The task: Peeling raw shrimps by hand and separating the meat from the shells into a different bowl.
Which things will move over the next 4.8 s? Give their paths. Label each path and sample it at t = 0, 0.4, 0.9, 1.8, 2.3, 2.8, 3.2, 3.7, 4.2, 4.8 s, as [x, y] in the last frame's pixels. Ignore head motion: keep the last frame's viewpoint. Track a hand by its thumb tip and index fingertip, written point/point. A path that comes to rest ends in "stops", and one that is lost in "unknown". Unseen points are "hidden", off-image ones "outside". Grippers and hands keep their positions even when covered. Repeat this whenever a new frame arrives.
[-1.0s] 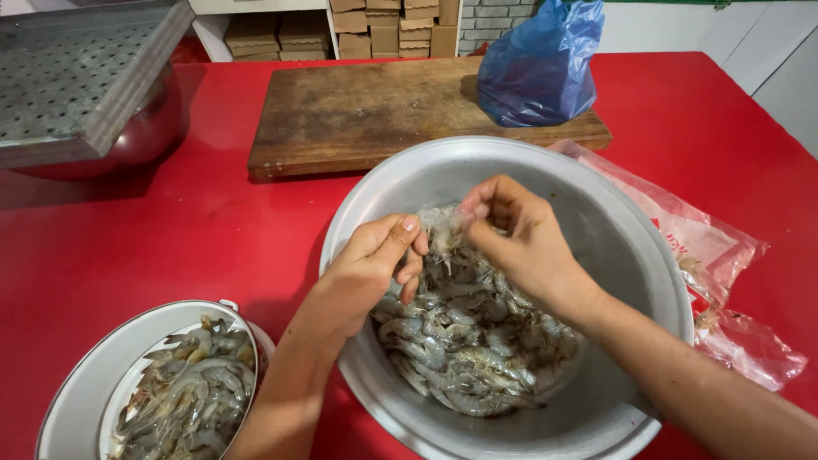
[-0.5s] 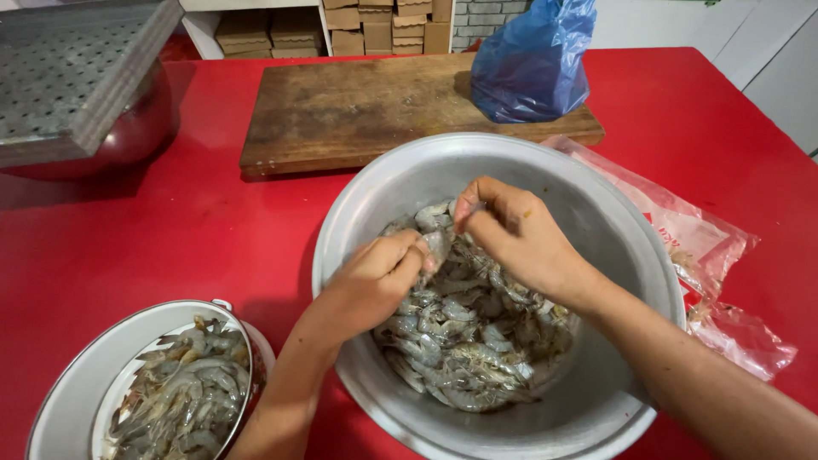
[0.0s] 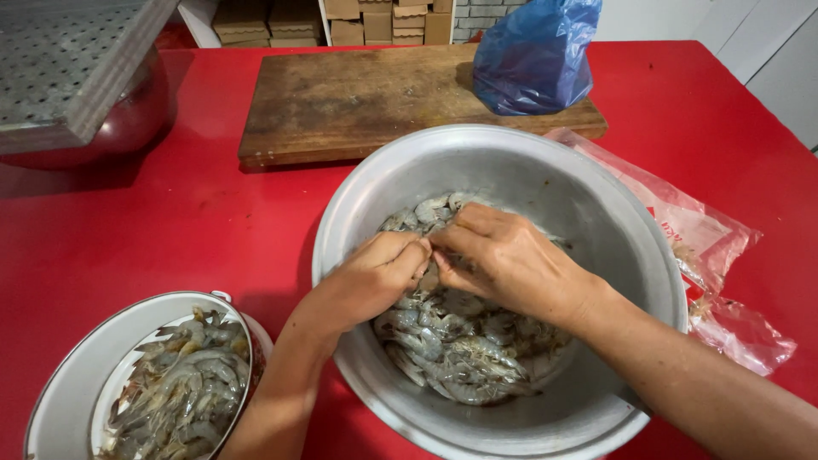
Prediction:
raw grey shrimp: [428, 258] [440, 261] [474, 278] [448, 215] [453, 221] [378, 201] [157, 353] hidden hidden hidden
left hand: [422, 246]/[420, 276] [427, 253]/[425, 284] [446, 261]/[461, 266] [424, 220]/[424, 247] [429, 220]/[429, 260] [344, 207]/[360, 240] [119, 349]/[139, 372] [213, 358]/[202, 339] [347, 339]/[340, 321] [402, 249]/[396, 256]
right hand: [434, 256]/[442, 254] [438, 251]/[454, 254] [453, 256]/[466, 272] [441, 225]/[430, 225] [449, 236]/[440, 234] [472, 288]/[489, 297] [514, 270]/[510, 278] [775, 228]/[778, 205] [713, 270]/[690, 246] [702, 270]/[712, 257]

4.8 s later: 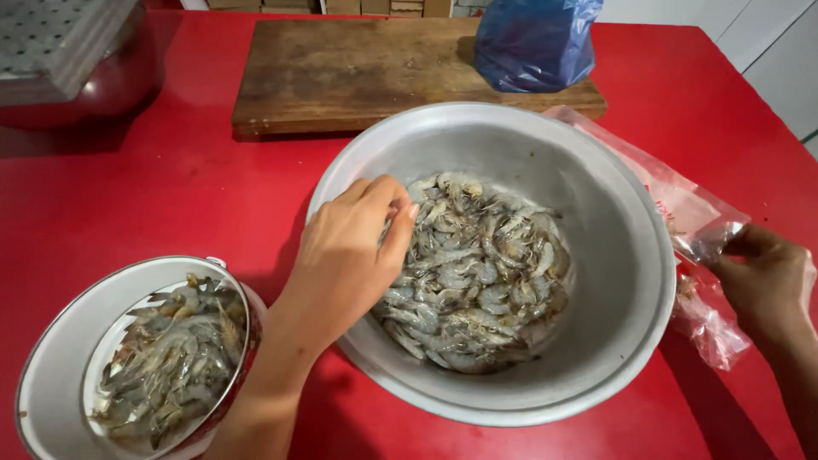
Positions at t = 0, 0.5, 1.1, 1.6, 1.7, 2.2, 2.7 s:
left hand: [405, 214]/[399, 220] [408, 218]/[395, 237] [394, 214]/[392, 225] [412, 231]/[411, 225] [410, 225]/[410, 225] [414, 232]/[410, 238] [412, 227]/[410, 234]

